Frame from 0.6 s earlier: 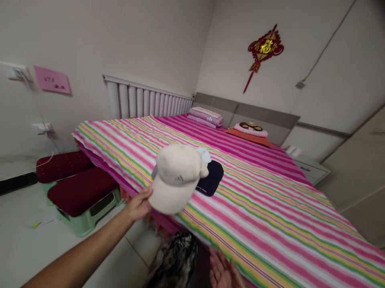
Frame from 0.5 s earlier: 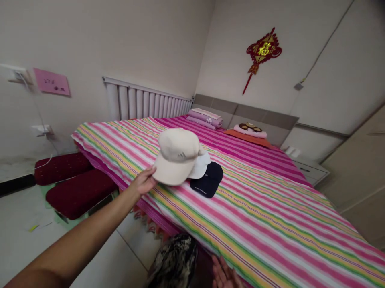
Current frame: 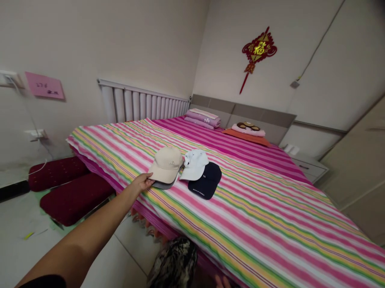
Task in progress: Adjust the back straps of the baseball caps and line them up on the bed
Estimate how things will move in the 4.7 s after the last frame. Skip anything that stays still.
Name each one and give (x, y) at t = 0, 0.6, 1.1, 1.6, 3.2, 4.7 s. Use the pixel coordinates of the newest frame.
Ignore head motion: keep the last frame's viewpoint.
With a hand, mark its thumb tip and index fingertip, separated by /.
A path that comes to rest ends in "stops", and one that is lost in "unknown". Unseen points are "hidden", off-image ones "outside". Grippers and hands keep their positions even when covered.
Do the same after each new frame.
beige baseball cap: (167, 164) (167, 165) (167, 166) (183, 166) (186, 171) (186, 171)
navy baseball cap: (207, 180) (207, 180) (209, 178) (240, 202) outside outside
left hand: (151, 170)/(154, 172) (153, 179)/(152, 181) (160, 178)/(158, 174) (173, 178)/(172, 173) (230, 251)/(241, 243) (264, 272)/(259, 265)

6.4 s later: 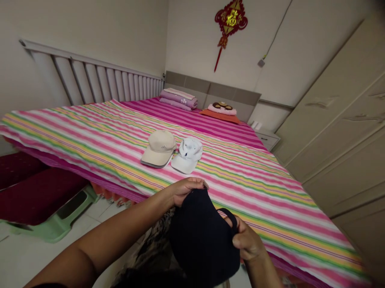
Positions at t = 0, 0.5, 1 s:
navy baseball cap: (203, 238) (205, 235) (201, 219)
left hand: (205, 186)/(207, 189) (191, 207)/(201, 211) (186, 186)/(194, 188)
right hand: (236, 242)/(224, 234) (236, 217)/(234, 213) (237, 213)/(224, 210)

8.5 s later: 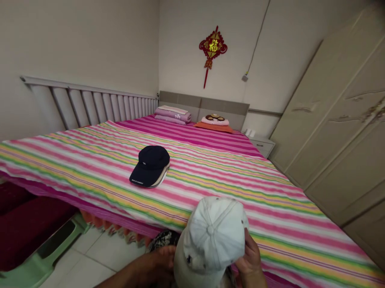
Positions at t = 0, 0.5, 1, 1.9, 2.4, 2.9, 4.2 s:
white baseball cap: (212, 240) (222, 282) outside outside outside (188, 283) (185, 281)
left hand: (175, 266)/(186, 252) (197, 243)/(210, 238) (197, 261)/(218, 242) (203, 238)/(202, 239) (202, 243)/(200, 240) (191, 220)/(188, 227) (191, 224)/(195, 224)
right hand: (242, 226)/(230, 223) (252, 278)/(243, 253) (224, 266)/(219, 265) (212, 243)/(216, 255) (208, 235)/(212, 250) (224, 225)/(228, 237) (211, 222)/(212, 229)

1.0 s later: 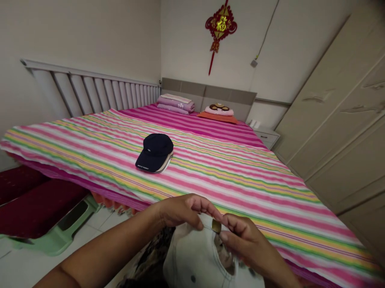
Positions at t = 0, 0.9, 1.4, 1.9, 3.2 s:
white baseball cap: (205, 258) (197, 254) (195, 253) (192, 248) (191, 246)
left hand: (201, 231)/(220, 217) (206, 214)/(205, 216) (205, 217)/(203, 216) (195, 199)/(193, 205) (195, 202)/(199, 203)
right hand: (226, 236)/(221, 236) (215, 217)/(218, 228) (211, 211)/(214, 224) (226, 204)/(229, 214) (214, 201)/(215, 207)

